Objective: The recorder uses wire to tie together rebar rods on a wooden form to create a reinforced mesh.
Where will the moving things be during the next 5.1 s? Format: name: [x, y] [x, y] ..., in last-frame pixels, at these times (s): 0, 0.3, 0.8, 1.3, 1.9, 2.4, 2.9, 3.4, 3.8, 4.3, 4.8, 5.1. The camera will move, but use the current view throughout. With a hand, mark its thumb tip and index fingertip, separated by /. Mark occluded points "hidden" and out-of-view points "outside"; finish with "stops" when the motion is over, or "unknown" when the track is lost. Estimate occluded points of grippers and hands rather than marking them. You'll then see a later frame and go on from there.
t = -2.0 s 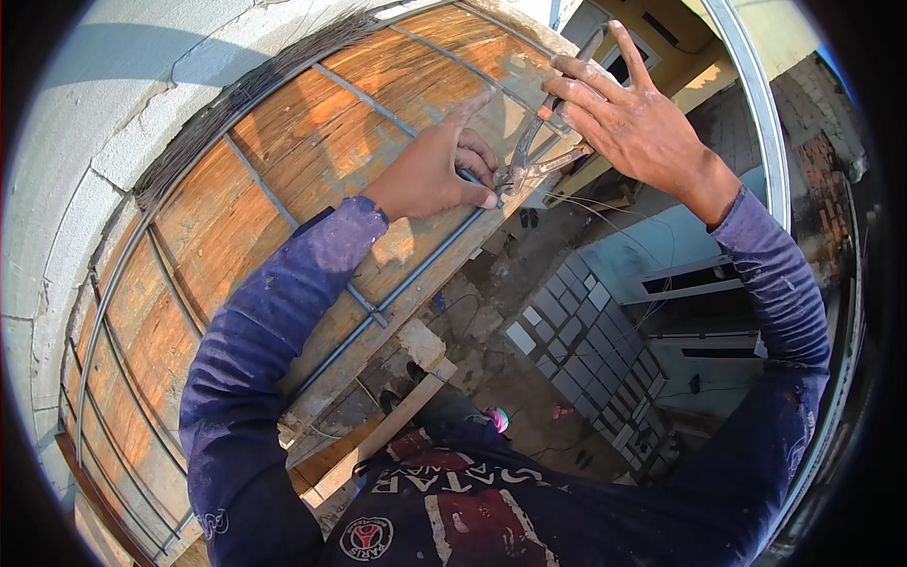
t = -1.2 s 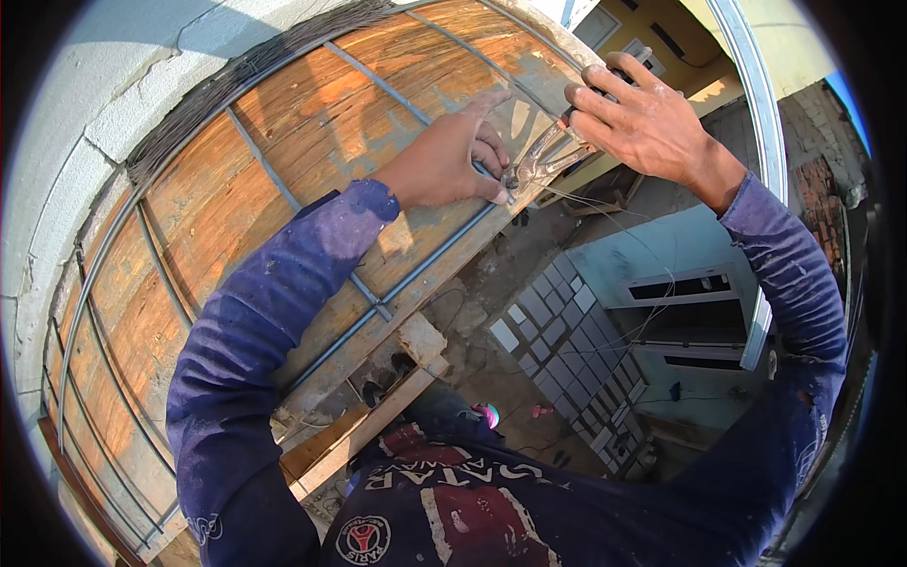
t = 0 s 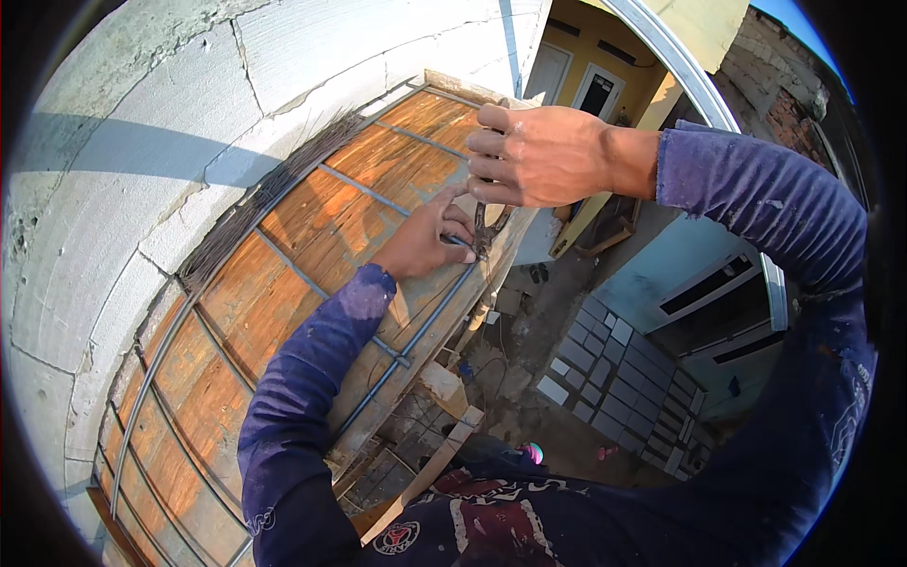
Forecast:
metal pincer pliers with dark handles: [490, 210] [469, 197] [467, 199] [506, 201] [524, 214] [507, 214] [497, 207] [473, 198] [485, 187] [520, 195] [528, 196] [543, 209]
length of thin tie wire: [479, 269] [422, 267] [410, 233] [390, 269] [390, 306] [346, 153] [431, 115] [376, 151] [437, 204] [506, 185] [512, 167] [527, 172]
left hand: [470, 259]/[467, 186] [443, 240]/[457, 174] [438, 224]/[440, 168] [392, 287]/[403, 245] [399, 326]/[415, 310] [334, 142]/[333, 140] [411, 92]/[409, 82] [362, 159]/[371, 136] [428, 225]/[437, 185] [514, 195]/[524, 198] [514, 183]/[518, 176] [531, 191]/[538, 195]
right hand: [501, 181]/[496, 170] [441, 174]/[466, 145] [474, 160]/[479, 147] [563, 191]/[555, 178] [574, 211]/[562, 198] [546, 225]/[533, 189] [515, 180]/[486, 173] [461, 159]/[477, 143] [453, 157]/[467, 147] [564, 206]/[542, 156] [545, 158]/[550, 150] [586, 181]/[592, 172]

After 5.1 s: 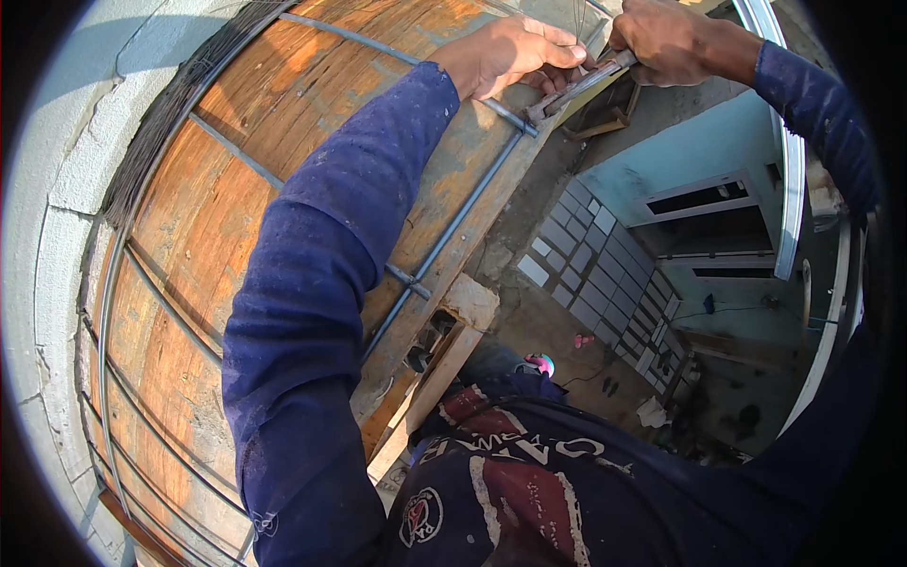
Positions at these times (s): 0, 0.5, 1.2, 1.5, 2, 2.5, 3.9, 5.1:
metal pincer pliers with dark handles: [584, 84] [568, 88] [361, 148] [398, 146] [385, 151] stops
length of thin tie wire: [580, 35] [562, 14] outside outside [740, 99] [778, 250] [568, 154] [555, 60]
left hand: [585, 59]/[587, 65] [572, 49]/[578, 60] outside outside/[495, 0] [697, 110]/[670, 127] [714, 219]/[722, 190] [465, 169]/[448, 159] [530, 68]/[533, 55]
right hand: [648, 66]/[653, 58] [619, 91]/[603, 68] [418, 185]/[431, 128] [497, 172]/[493, 122] [799, 164]/[783, 136] [792, 256]/[796, 252] [564, 145]/[560, 151] [559, 59]/[553, 63]

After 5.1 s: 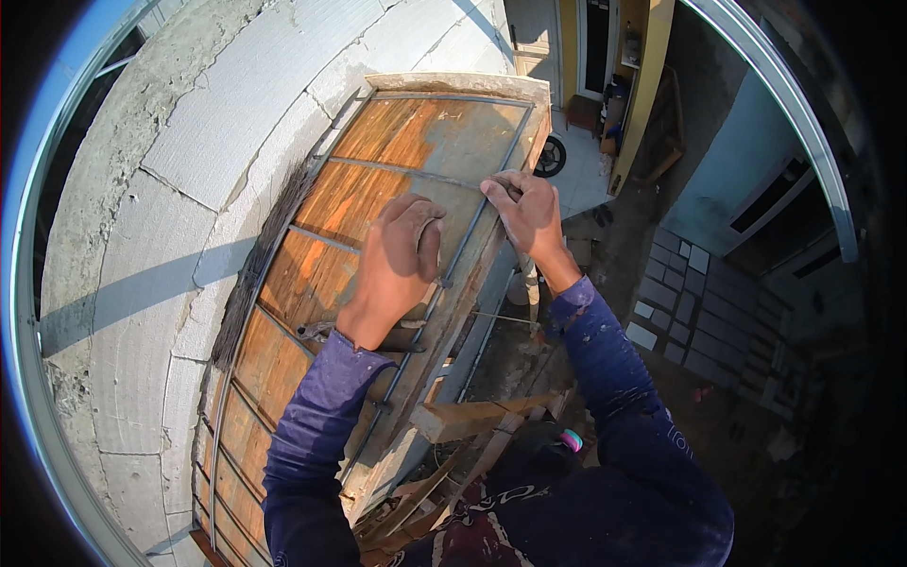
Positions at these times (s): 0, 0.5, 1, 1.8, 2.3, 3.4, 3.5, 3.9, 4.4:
length of thin tie wire: [489, 184] [498, 177] [506, 190] [547, 178] [535, 166] [503, 190] stops
left hand: [439, 227]/[440, 213] [486, 204]/[480, 185] [465, 194]/[471, 179] [510, 189]/[497, 184] [506, 191]/[499, 187] [474, 194]/[472, 190] [473, 194]/[470, 187] [467, 199]/[469, 191] [462, 203]/[459, 194]
right hand: [487, 185]/[494, 184] [505, 173]/[507, 173] [527, 190]/[522, 186] [558, 179]/[546, 176] [540, 172]/[545, 171] [509, 189]/[514, 189] [509, 189]/[514, 187] [507, 191]/[508, 186] [505, 191]/[503, 187]

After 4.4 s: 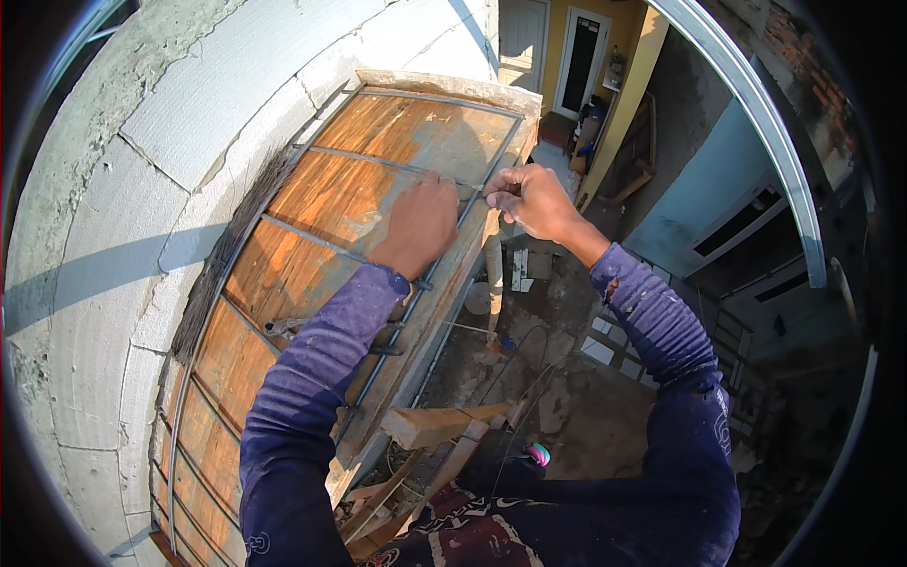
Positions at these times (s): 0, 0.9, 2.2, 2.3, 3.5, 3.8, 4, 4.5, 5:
metal pincer pliers with dark handles: [326, 335] [326, 335] [326, 335] [326, 335] [326, 335] [326, 335] [326, 335] [326, 335] [385, 261]
length of thin tie wire: [486, 196] [477, 193] [485, 183] [486, 183] [488, 171] [493, 174] [498, 179] [480, 175] [574, 146]
left hand: [447, 207]/[444, 198] [454, 203]/[448, 189] [473, 188]/[474, 183] [475, 188]/[475, 183] [488, 184]/[470, 162] [478, 185]/[479, 174] [477, 181]/[485, 174] [479, 184]/[482, 173] [479, 188]/[485, 180]
right hand: [493, 200]/[490, 196] [497, 199]/[486, 183] [496, 184]/[490, 180] [497, 184]/[490, 178] [488, 172]/[501, 168] [506, 172]/[504, 173] [516, 173]/[510, 178] [493, 191]/[482, 179] [384, 350]/[380, 321]

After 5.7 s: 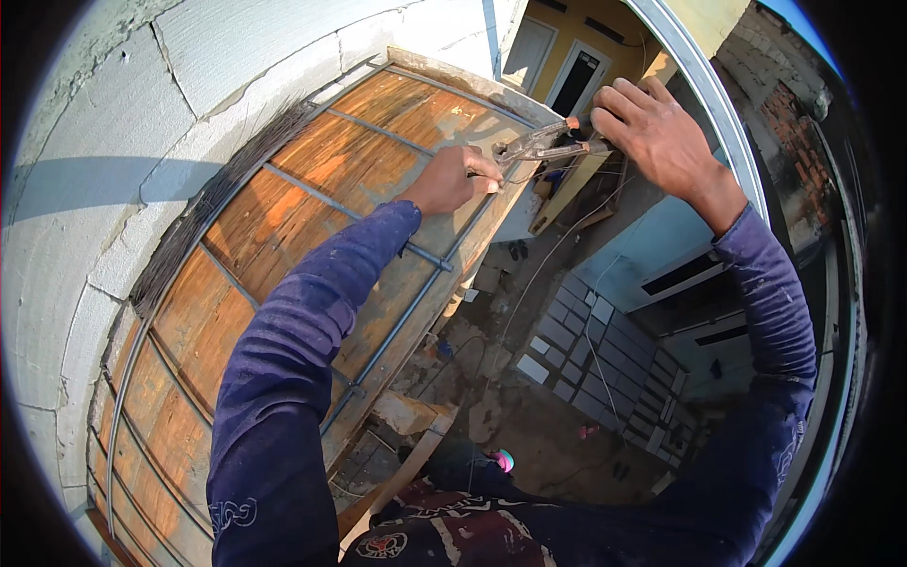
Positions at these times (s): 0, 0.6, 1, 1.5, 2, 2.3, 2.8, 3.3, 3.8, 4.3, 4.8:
metal pincer pliers with dark handles: [564, 140] [541, 130] [540, 132] [543, 132] [544, 149] [539, 155] [532, 144] [483, 141] [549, 155] [541, 148] [523, 136]
length of thin tie wire: [581, 215] [585, 170] [586, 166] [590, 165] [587, 174] [435, 126] [447, 126] [392, 137] [458, 114] [489, 99] [480, 115]
left hand: [499, 190]/[497, 180] [500, 194]/[489, 183] [499, 191]/[490, 178] [500, 192]/[489, 179] [506, 200]/[494, 181] [500, 195]/[485, 185] [491, 194]/[486, 182] [491, 190]/[484, 128] [506, 184]/[512, 149] [501, 158]/[502, 156] [491, 164]/[493, 157]
right hand: [618, 133]/[610, 124] [558, 108]/[548, 96] [557, 108]/[551, 105] [556, 104]/[546, 102] [579, 133]/[568, 120] [607, 180]/[588, 161] [541, 122]/[531, 112] [446, 106]/[458, 95] [592, 145]/[588, 125] [563, 131]/[566, 121] [520, 112]/[529, 93]

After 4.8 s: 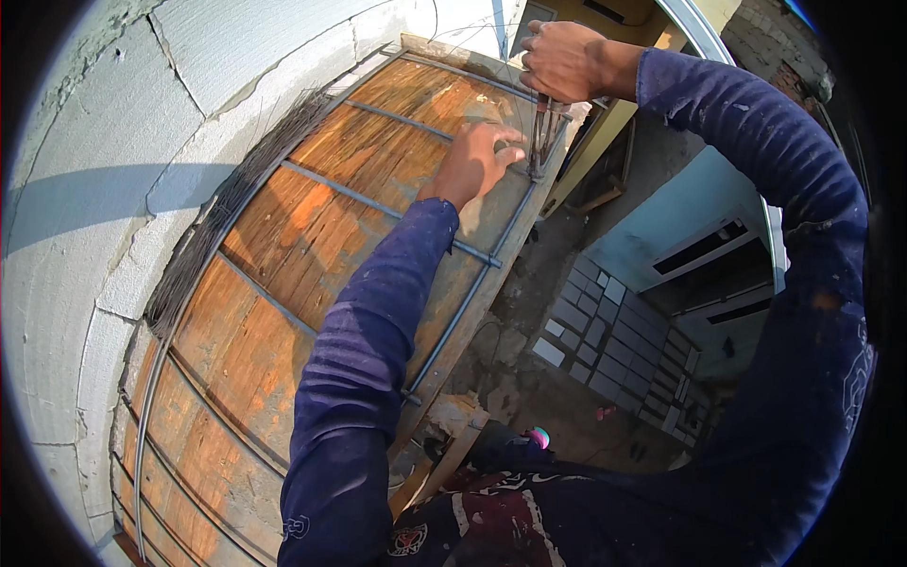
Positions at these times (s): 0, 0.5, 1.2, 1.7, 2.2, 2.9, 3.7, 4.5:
metal pincer pliers with dark handles: [548, 120] [549, 120] [578, 132] [543, 115] [569, 122] [550, 109] [576, 127] [580, 120]
length of thin tie wire: [503, 99] [524, 113] [542, 130] [579, 142] [611, 154] [615, 140] [517, 231] [517, 114]
left hand: [519, 150]/[520, 143] [519, 158]/[515, 155] [520, 154]/[511, 151] [514, 156]/[514, 151] [519, 151]/[517, 147] [524, 150]/[524, 141] [526, 152]/[526, 129] [552, 139]/[545, 136]
right hand: [545, 96]/[552, 76] [564, 99]/[567, 89] [600, 108]/[585, 92] [542, 88]/[523, 78] [623, 120]/[611, 107] [539, 82]/[510, 75] [609, 98]/[582, 86] [602, 107]/[607, 90]

